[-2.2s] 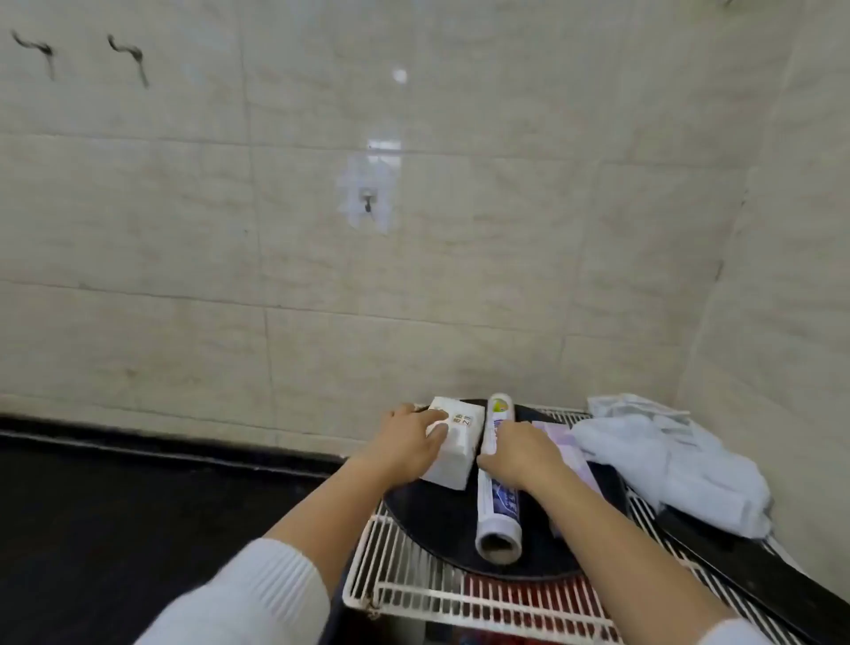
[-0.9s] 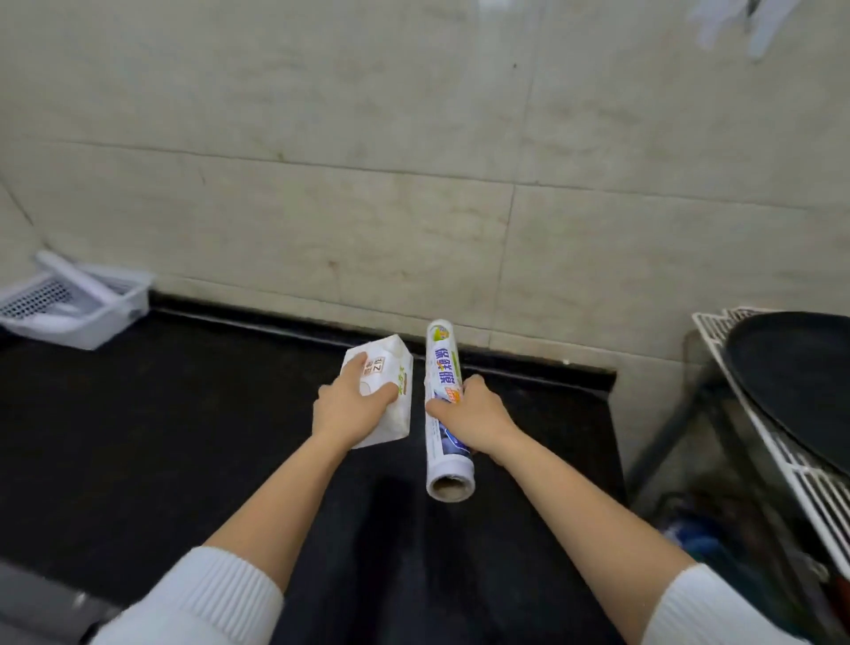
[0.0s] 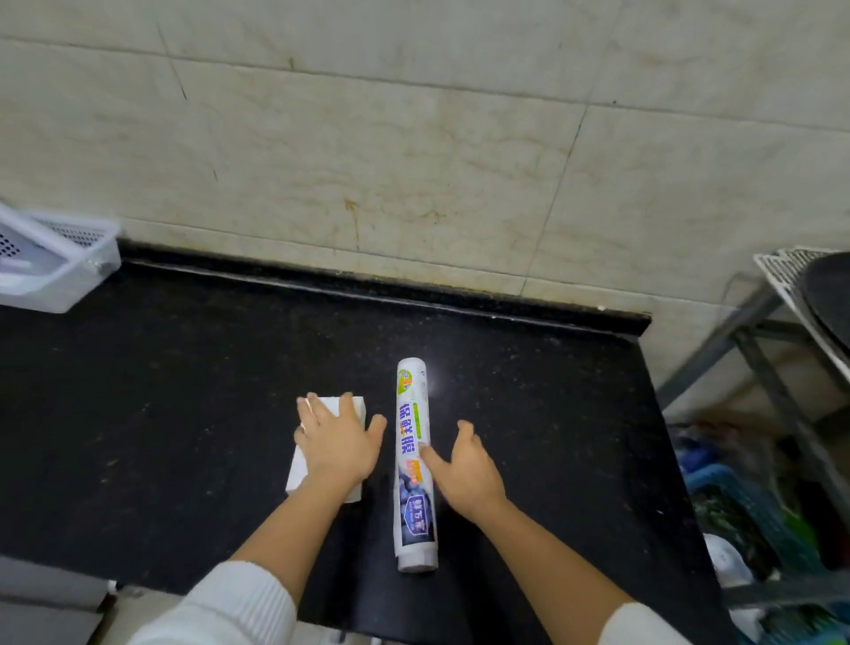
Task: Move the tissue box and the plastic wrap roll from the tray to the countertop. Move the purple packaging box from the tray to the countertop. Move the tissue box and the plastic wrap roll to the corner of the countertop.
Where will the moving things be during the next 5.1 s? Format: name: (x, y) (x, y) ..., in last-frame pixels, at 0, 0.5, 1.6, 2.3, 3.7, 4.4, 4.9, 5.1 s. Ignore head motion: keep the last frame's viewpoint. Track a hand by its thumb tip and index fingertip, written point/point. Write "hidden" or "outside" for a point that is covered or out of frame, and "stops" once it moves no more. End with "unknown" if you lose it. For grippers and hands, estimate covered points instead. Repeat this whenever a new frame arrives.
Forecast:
full white tissue box: (327, 448) (324, 422) (324, 422) (324, 422) (331, 441) outside outside outside
thick plastic wrap roll: (414, 463) (413, 415) (413, 415) (414, 438) (412, 457) (55, 478) outside outside
printed paper wrapper of the plastic wrap: (414, 463) (413, 415) (413, 415) (414, 438) (412, 457) (55, 478) outside outside
purple packaging box: outside outside outside (549, 407) (517, 469) stops
left hand: (376, 412)/(345, 394) (731, 323)/(699, 298) outside (444, 485)/(434, 461) (347, 480)/(288, 427) outside outside outside
right hand: (421, 443)/(460, 421) (786, 343)/(814, 321) outside (562, 443)/(579, 397) (382, 458)/(416, 447) outside/(39, 464) outside outside

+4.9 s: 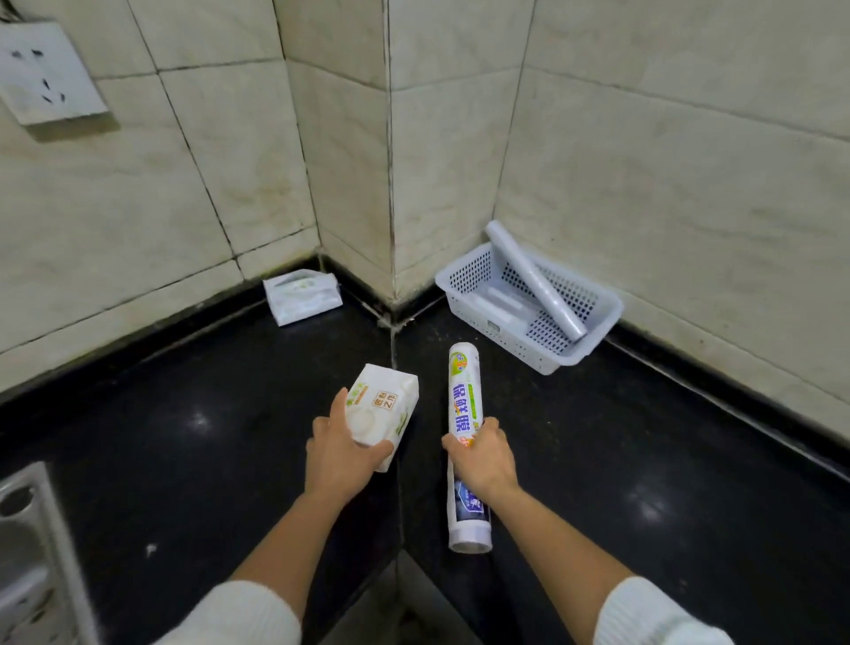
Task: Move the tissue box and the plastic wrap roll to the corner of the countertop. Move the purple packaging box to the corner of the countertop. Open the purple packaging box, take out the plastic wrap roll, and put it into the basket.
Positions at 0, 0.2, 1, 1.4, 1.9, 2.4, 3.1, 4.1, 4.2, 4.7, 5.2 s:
full white tissue box: (379, 412) (362, 366) (332, 330) (333, 337) stops
thick plastic wrap roll: (466, 446) (444, 398) (416, 374) (423, 397) stops
printed paper wrapper of the plastic wrap: (466, 446) (444, 398) (416, 374) (423, 397) stops
purple packaging box: outside outside outside outside outside outside outside (606, 634) (561, 591) (503, 384) (489, 342)
left hand: (388, 445)/(343, 387) (368, 397)/(331, 346) (371, 366)/(356, 328) (591, 506)/(594, 469) outside outside outside outside/(501, 637) (492, 640)/(471, 592) (473, 391)/(482, 394) (504, 353)/(484, 321)
right hand: (445, 436)/(474, 430) (428, 398)/(455, 395) (426, 383)/(463, 383) (636, 547)/(682, 552) outside outside outside outside outside (505, 395)/(533, 383) (538, 304)/(520, 319)

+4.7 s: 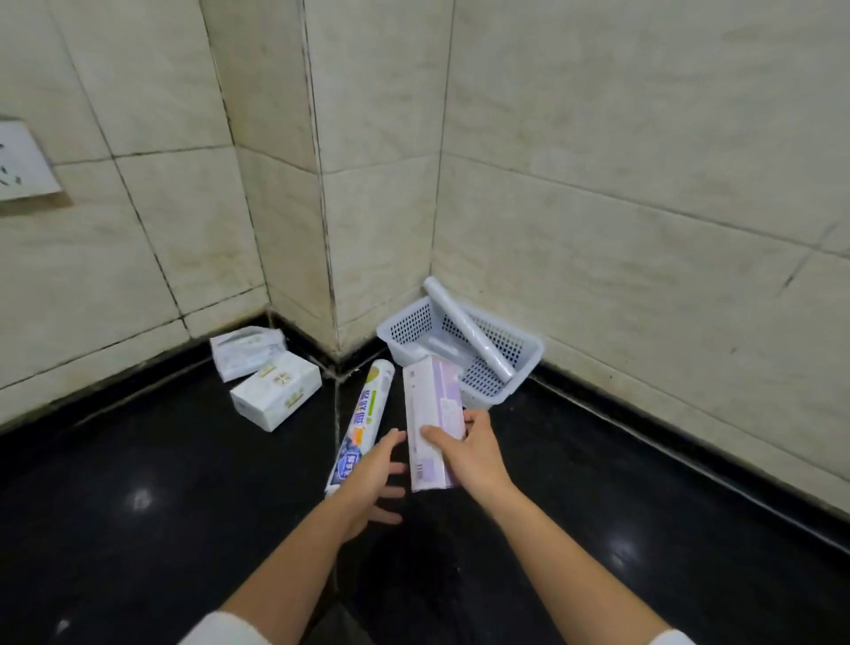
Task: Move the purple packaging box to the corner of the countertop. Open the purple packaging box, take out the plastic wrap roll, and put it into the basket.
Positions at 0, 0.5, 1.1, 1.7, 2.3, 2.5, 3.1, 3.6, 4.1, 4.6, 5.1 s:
purple packaging box: (433, 423) (418, 382) (422, 373) (415, 367) (411, 372) (414, 374) (399, 362) (399, 355) (494, 471) stops
small clear plastic-wrapped roll: hidden hidden hidden hidden (458, 368) (459, 367) (463, 361) (492, 338) (496, 359) (462, 379) (453, 382)
left hand: (396, 429)/(408, 432) (423, 392)/(409, 365) (408, 400)/(408, 355) (410, 394)/(406, 347) (411, 397)/(408, 347) (412, 392)/(409, 350) (388, 373)/(390, 333) (392, 376)/(390, 333) (458, 470)/(484, 429) (433, 378)/(433, 356) (432, 379)/(432, 353)
right hand: (424, 430)/(451, 418) (450, 348)/(437, 361) (471, 335)/(463, 343) (448, 355)/(448, 357) (431, 360)/(440, 345) (430, 356)/(433, 359) (482, 352)/(478, 350) (512, 340)/(508, 334) (515, 354)/(520, 354) (477, 368)/(479, 364) (472, 381)/(477, 383)

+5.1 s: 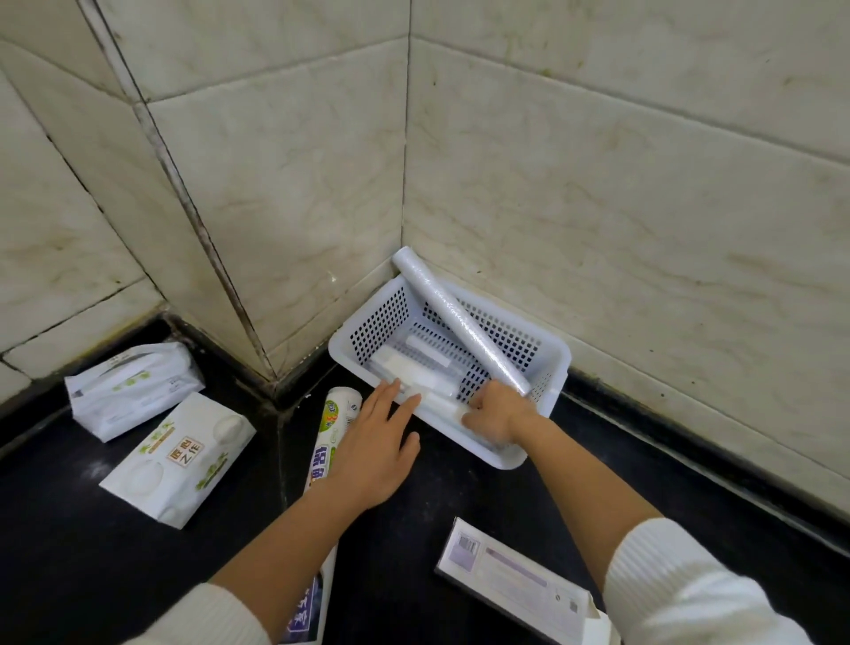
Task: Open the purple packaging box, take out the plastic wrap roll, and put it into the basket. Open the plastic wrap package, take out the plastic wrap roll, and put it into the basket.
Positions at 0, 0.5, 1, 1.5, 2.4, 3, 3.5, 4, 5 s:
thick plastic wrap roll: (320, 476) (320, 476) (288, 560) (325, 567) (367, 535) (444, 341) (431, 351) (438, 343) (438, 343)
printed paper wrapper of the plastic wrap: (320, 476) (320, 476) (289, 559) (327, 564) (321, 548) (369, 525) (369, 526) (357, 529) (382, 483)
crumpled soft white tissue pack: (134, 387) (134, 387) (134, 387) (134, 387) (134, 387) (134, 387) (134, 387) (134, 387) (163, 376)
left hand: (417, 429)/(414, 384) (383, 416)/(377, 373) (312, 578)/(303, 540) (326, 615)/(334, 560) (342, 605)/(339, 571) (377, 494)/(366, 438) (374, 506)/(362, 450) (351, 493)/(362, 449) (106, 395)/(105, 405)
right hand: (473, 416)/(481, 422) (468, 399)/(469, 387) (338, 526)/(331, 506) (348, 528)/(374, 527) (344, 518)/(407, 500) (430, 344)/(467, 355) (432, 373)/(457, 353) (376, 382)/(386, 359) (184, 483)/(191, 430)

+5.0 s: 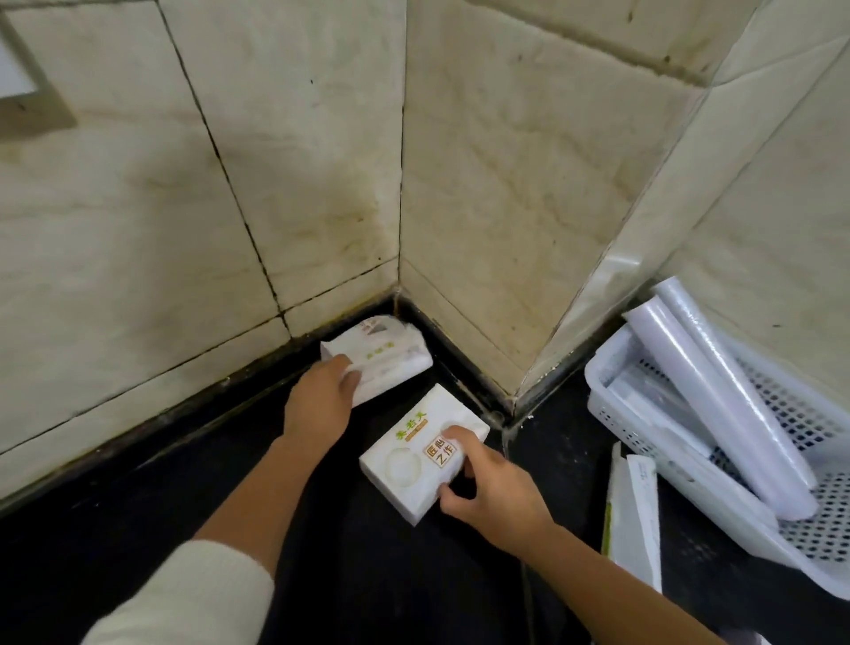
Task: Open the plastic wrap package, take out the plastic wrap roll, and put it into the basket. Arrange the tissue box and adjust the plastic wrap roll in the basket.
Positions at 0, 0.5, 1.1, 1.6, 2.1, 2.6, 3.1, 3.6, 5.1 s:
full white tissue box: (422, 452) (388, 360) stops
thick plastic wrap roll: (720, 407) (720, 407) (720, 407) (692, 376) (762, 330) (709, 349) (719, 355) (731, 371) (731, 371)
thin shiny plastic wrap roll: (737, 382) (737, 382) (737, 382) (737, 382) (737, 382) (709, 394) (706, 390) (701, 382) (701, 382)
crumpled soft white tissue pack: (380, 356) (370, 303) (371, 316) stops
left hand: (356, 370)/(348, 379) (348, 330)/(344, 331) (498, 426)/(500, 394) (684, 433)/(654, 393) (710, 381)/(705, 336) (676, 384)/(681, 358) (684, 386)/(687, 359) (673, 382)/(680, 377) (635, 407)/(634, 401)
right hand: (436, 489)/(442, 432) (392, 367)/(412, 352) (559, 434)/(566, 431) (720, 418)/(738, 390) (771, 373)/(785, 353) (738, 386)/(749, 362) (762, 404)/(757, 397) (746, 462)/(741, 456) (647, 441)/(649, 414)

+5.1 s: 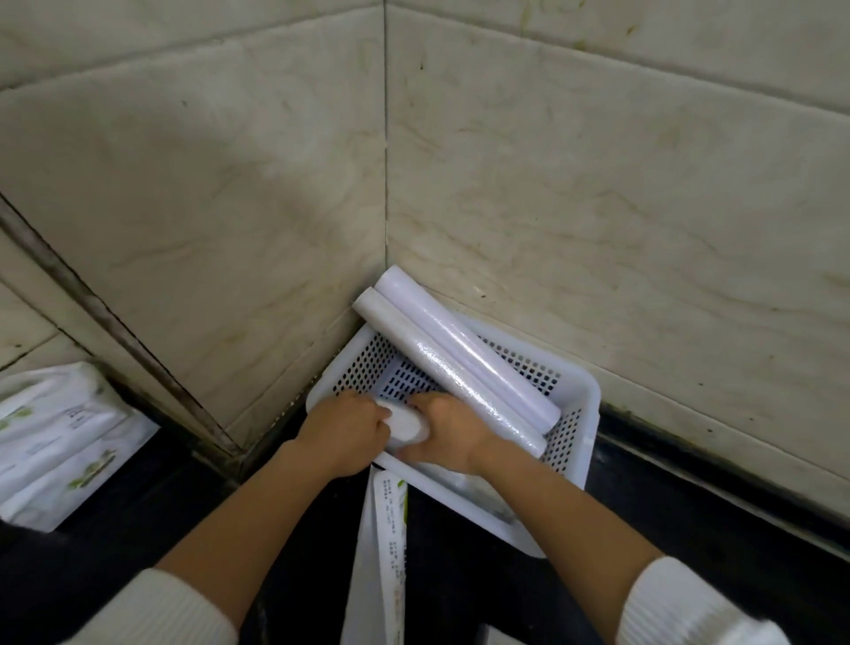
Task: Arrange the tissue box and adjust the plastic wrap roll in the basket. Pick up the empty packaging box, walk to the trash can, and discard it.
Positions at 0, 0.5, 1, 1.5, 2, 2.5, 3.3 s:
printed paper wrapper of the plastic wrap: (380, 561) (380, 561) (381, 504) (308, 554) outside hidden outside
purple packaging box: (499, 637) (499, 637) (543, 644) outside outside hidden hidden
left hand: (381, 417)/(391, 406) (385, 551)/(389, 510) outside outside unknown
right hand: (392, 451)/(405, 416) (487, 537)/(494, 519) outside outside unknown

